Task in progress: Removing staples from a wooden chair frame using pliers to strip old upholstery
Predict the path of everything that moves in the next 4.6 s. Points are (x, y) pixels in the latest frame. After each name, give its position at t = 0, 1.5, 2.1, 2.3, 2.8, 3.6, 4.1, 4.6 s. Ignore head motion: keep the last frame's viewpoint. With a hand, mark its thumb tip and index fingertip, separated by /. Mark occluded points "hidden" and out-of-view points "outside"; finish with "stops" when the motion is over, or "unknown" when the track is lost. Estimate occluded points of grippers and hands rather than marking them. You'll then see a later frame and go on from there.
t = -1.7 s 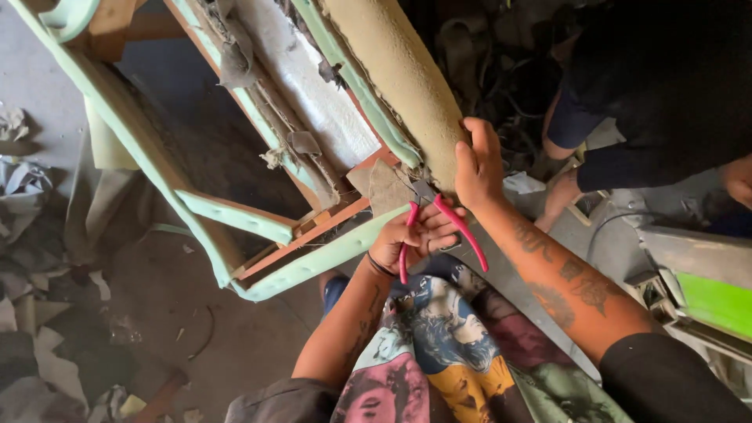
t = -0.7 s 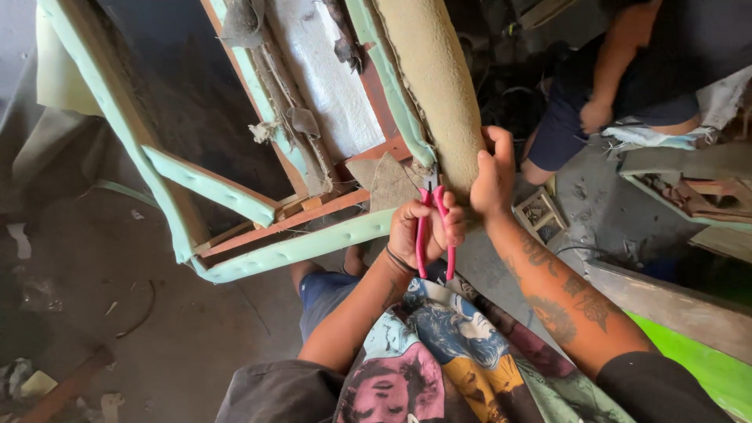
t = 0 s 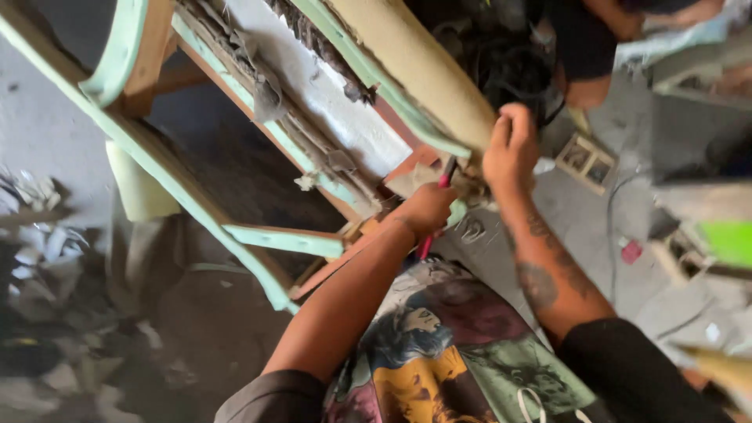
pink-handled pliers: (444, 182) outside (310, 281) (369, 249) (439, 189) (425, 166) (413, 149) (416, 160)
left hand: (460, 205)/(451, 209) (38, 272)/(40, 288) (318, 309)/(328, 273) (366, 283)/(382, 252) (425, 226)/(455, 187) (425, 187)/(427, 191) (410, 160)/(401, 163) (415, 166)/(410, 158)
right hand: (507, 117)/(504, 110) (503, 122)/(505, 115) (456, 153)/(462, 138) (451, 129)/(458, 124) (444, 122)/(447, 119) (484, 102)/(473, 91) (492, 100)/(482, 89) (493, 97)/(484, 86)

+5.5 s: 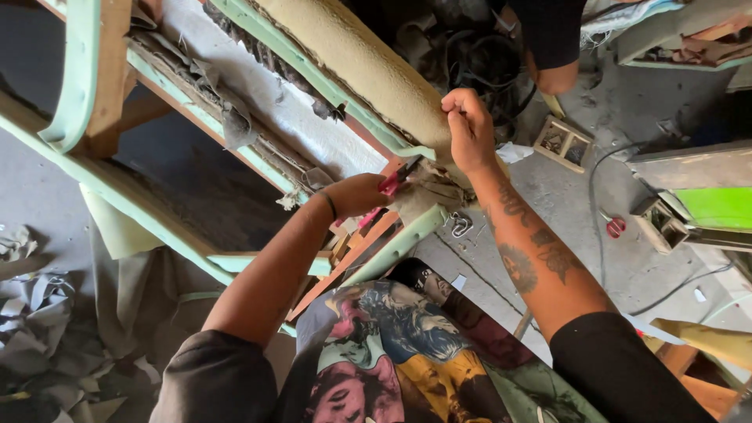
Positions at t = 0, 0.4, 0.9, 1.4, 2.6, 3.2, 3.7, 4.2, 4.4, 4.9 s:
pink-handled pliers: (394, 181) (385, 190) (363, 228) (400, 196) (401, 198) (396, 196) (379, 186) (393, 178) (383, 201) (389, 195)
left hand: (391, 199)/(390, 200) (376, 210)/(391, 202) (358, 246)/(376, 235) (399, 214)/(406, 200) (409, 182)/(408, 202) (417, 202)/(396, 199) (397, 199)/(379, 194) (405, 211)/(385, 167) (415, 174)/(388, 147) (408, 151)/(398, 143)
right hand: (451, 112)/(445, 102) (451, 114)/(444, 104) (440, 127)/(437, 116) (445, 132)/(442, 121) (417, 227)/(388, 234) (388, 221)/(374, 233) (372, 217)/(345, 209) (387, 198)/(350, 208) (399, 205)/(362, 218) (377, 215)/(367, 198)

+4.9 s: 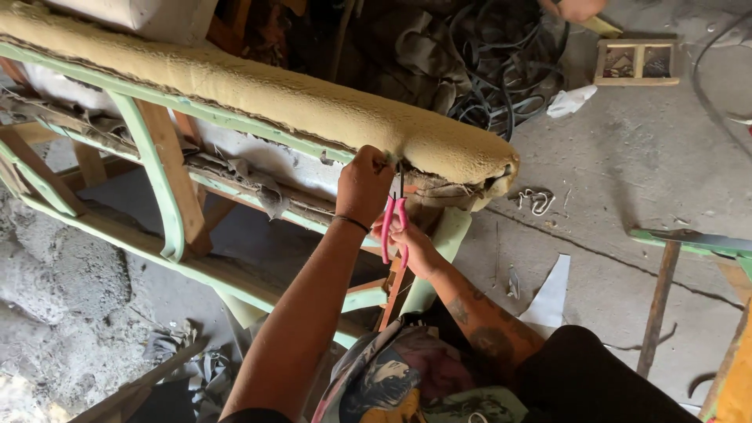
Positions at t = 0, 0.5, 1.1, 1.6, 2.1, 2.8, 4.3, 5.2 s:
pink-handled pliers: (396, 211) (392, 208) (392, 202) (384, 203) (386, 198) (379, 191) (364, 186) (377, 190)
left hand: (393, 166)/(382, 162) (377, 169)/(368, 167) (380, 183)/(362, 171) (399, 206)/(388, 203) (389, 202)/(387, 202) (404, 221)/(370, 203) (367, 196)/(356, 181) (375, 212)/(379, 205)
right hand: (389, 236)/(378, 222) (403, 237)/(368, 210) (378, 219)/(378, 216) (374, 223)/(372, 213) (390, 223)/(376, 227) (349, 217)/(355, 224) (396, 209)/(400, 204) (347, 190)/(364, 199)

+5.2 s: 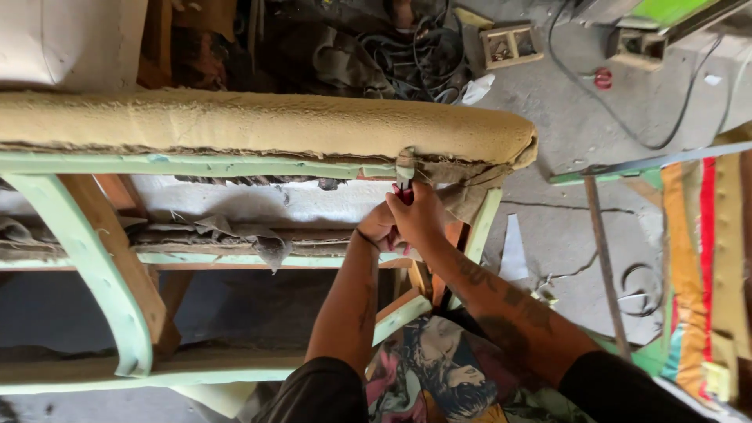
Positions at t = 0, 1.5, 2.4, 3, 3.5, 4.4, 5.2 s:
pink-handled pliers: (403, 190) (379, 193) (374, 199) (363, 196) (364, 197) (339, 187) (342, 186)
left hand: (398, 215)/(398, 208) (385, 227)/(378, 222) (395, 245)/(394, 231) (379, 217)/(365, 212) (383, 228)/(384, 224) (354, 249)/(353, 228) (364, 203)/(345, 199)
right hand: (386, 198)/(403, 202) (349, 209)/(350, 206) (346, 190)/(367, 200) (338, 203)/(344, 195) (344, 202)/(364, 207) (317, 197)/(336, 192) (316, 191)/(327, 196)

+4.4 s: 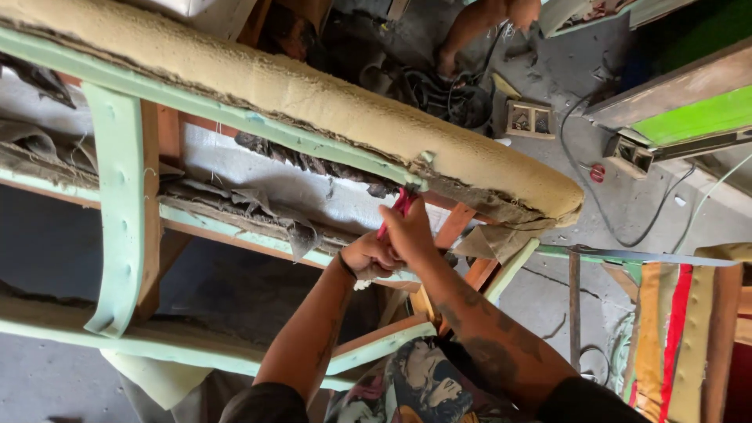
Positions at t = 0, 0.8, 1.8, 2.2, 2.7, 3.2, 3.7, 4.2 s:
pink-handled pliers: (402, 204) (401, 204) (383, 201) (382, 208) (375, 206) (361, 206) (358, 201) (348, 195)
left hand: (397, 267)/(401, 247) (415, 226)/(394, 217) (395, 232)/(381, 230) (389, 240)/(392, 241) (398, 259)/(361, 225) (372, 263)/(373, 246) (377, 235)/(340, 218) (360, 229)/(341, 225)
right hand: (381, 207)/(396, 208) (383, 202)/(386, 210) (364, 210)/(377, 210) (358, 201)/(356, 205) (348, 196)/(359, 208) (337, 211)/(345, 207) (339, 199)/(333, 196) (329, 192)/(333, 194)

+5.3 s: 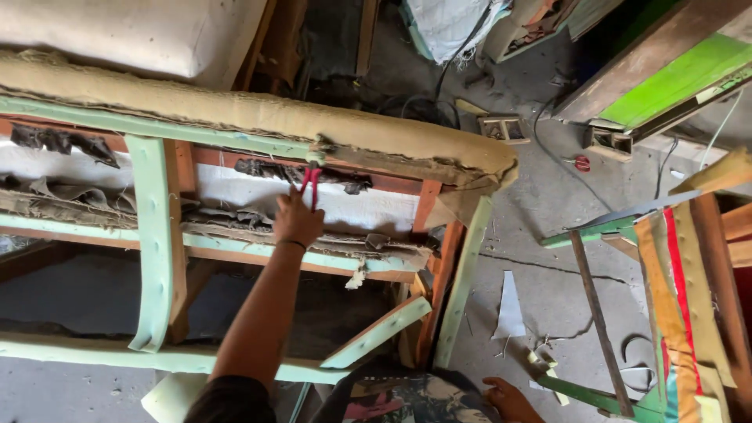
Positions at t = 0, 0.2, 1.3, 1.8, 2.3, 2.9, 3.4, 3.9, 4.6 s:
pink-handled pliers: (310, 183) (308, 177) (302, 175) (305, 175) (307, 179) (278, 170) (271, 174) (274, 169) (259, 170)
left hand: (319, 213)/(294, 186) (312, 201)/(293, 183) (306, 194)/(300, 187) (318, 201)/(320, 199) (315, 218)/(306, 194) (285, 216)/(290, 192) (284, 195)/(282, 187) (294, 191)/(286, 189) (270, 199)/(266, 182)
right hand: (487, 390)/(482, 381) (506, 391)/(501, 384) (317, 203)/(329, 194) (286, 168)/(299, 178) (288, 168)/(306, 184) (254, 158)/(259, 163) (250, 158)/(257, 163) (243, 159)/(258, 171) (238, 161)/(249, 176)

